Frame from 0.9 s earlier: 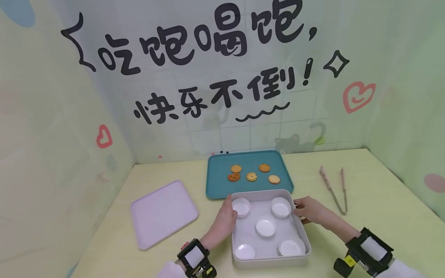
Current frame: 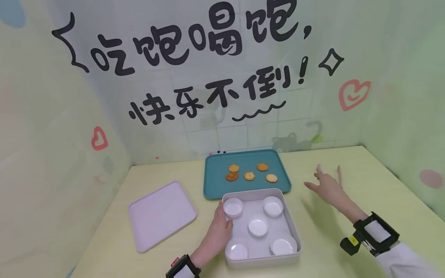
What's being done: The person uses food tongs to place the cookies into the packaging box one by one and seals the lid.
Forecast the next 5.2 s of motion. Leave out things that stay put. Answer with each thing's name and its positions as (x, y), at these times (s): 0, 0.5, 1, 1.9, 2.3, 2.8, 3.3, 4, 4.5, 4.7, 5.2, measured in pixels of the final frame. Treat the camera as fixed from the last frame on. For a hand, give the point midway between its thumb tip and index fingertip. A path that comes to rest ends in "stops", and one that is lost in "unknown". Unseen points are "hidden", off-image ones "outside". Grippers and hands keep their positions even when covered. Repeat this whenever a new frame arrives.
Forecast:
pink-tipped food tongs: (332, 184) (332, 185) (328, 177) (284, 180) (281, 180) (280, 178) (279, 177) (246, 197) (239, 201) (239, 202) (250, 186)
plain pale round cookie: (272, 178) (272, 178) (272, 178) (272, 178) (272, 178) (270, 178) (270, 178) (233, 200) (230, 206) (230, 208) (231, 210)
right hand: (303, 179) (326, 183) (317, 172) (285, 185) (281, 186) (280, 183) (276, 179) (253, 202) (246, 205) (246, 206) (255, 190)

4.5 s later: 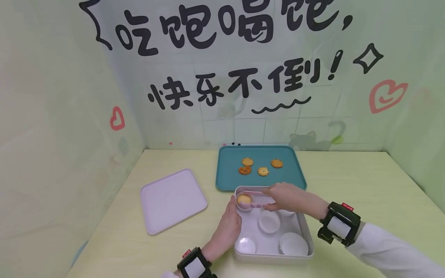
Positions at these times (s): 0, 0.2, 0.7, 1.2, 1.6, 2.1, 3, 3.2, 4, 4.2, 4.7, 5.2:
pink-tipped food tongs: (260, 199) (260, 200) (274, 186) (279, 171) (278, 172) (277, 172) (285, 166) (293, 168) (308, 201) (306, 200) (300, 201) (297, 173)
yellow swirl butter cookie: (264, 171) (264, 171) (264, 171) (264, 171) (264, 171) (263, 172) (269, 165) (276, 165) (290, 199) (288, 200) (287, 206) (287, 206)
right hand: (262, 202) (261, 203) (273, 188) (278, 175) (276, 175) (276, 175) (287, 172) (295, 175) (311, 205) (307, 204) (302, 202) (299, 180)

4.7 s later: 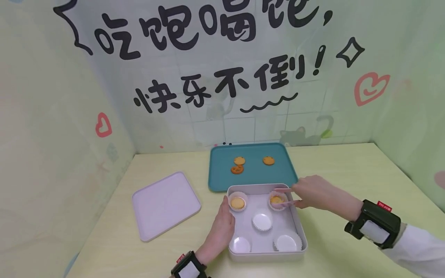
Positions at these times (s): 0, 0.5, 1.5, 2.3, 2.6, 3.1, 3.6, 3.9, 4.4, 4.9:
pink-tipped food tongs: (290, 198) (285, 170) (280, 161) (279, 160) (281, 159) (287, 189) (282, 218) (282, 218) (269, 177) (253, 169)
golden chocolate chip cookie: (268, 161) (268, 161) (267, 160) (268, 158) (268, 156) (266, 187) (262, 218) (262, 221) stops
right hand: (291, 198) (287, 177) (277, 166) (279, 164) (282, 165) (289, 195) (285, 220) (284, 218) (272, 185) (254, 174)

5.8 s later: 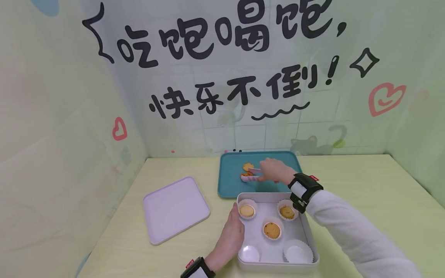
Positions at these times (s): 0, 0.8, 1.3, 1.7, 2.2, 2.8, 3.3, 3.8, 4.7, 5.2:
pink-tipped food tongs: (257, 175) (271, 187) (276, 220) (271, 242) (269, 242) (272, 173) (262, 168) (259, 166) (258, 166) (269, 166)
brown pretzel-shaped cookie: (247, 175) (253, 187) (255, 221) (249, 247) (250, 251) stops
right hand: (256, 178) (273, 191) (280, 221) (274, 240) (272, 240) (275, 179) (263, 172) (259, 171) (258, 170) (271, 171)

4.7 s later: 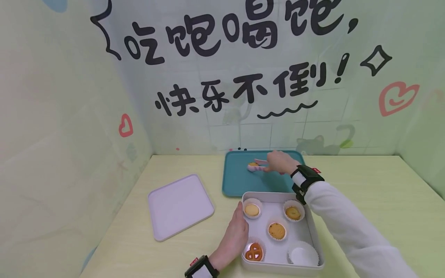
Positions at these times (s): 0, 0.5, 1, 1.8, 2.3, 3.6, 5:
pink-tipped food tongs: (264, 165) (275, 165) (305, 195) (328, 245) (325, 246) (337, 176) (343, 183)
light chocolate chip cookie: (253, 165) (260, 164) (283, 194) (304, 249) (302, 253) stops
right hand: (263, 169) (277, 170) (309, 201) (327, 247) (322, 246) (325, 171) (318, 173)

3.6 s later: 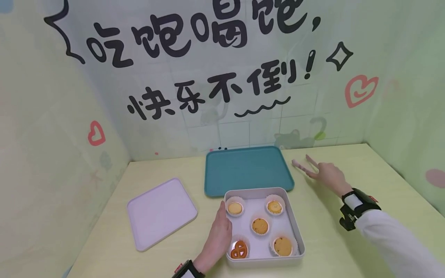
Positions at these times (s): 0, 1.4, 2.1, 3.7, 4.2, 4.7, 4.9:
square lavender lid: (161, 213) (161, 213) (161, 213) (161, 212) (156, 195) (223, 177) (246, 180)
right hand: (301, 164) (294, 167) (281, 203) (282, 204) (282, 204) (282, 204) (281, 199)

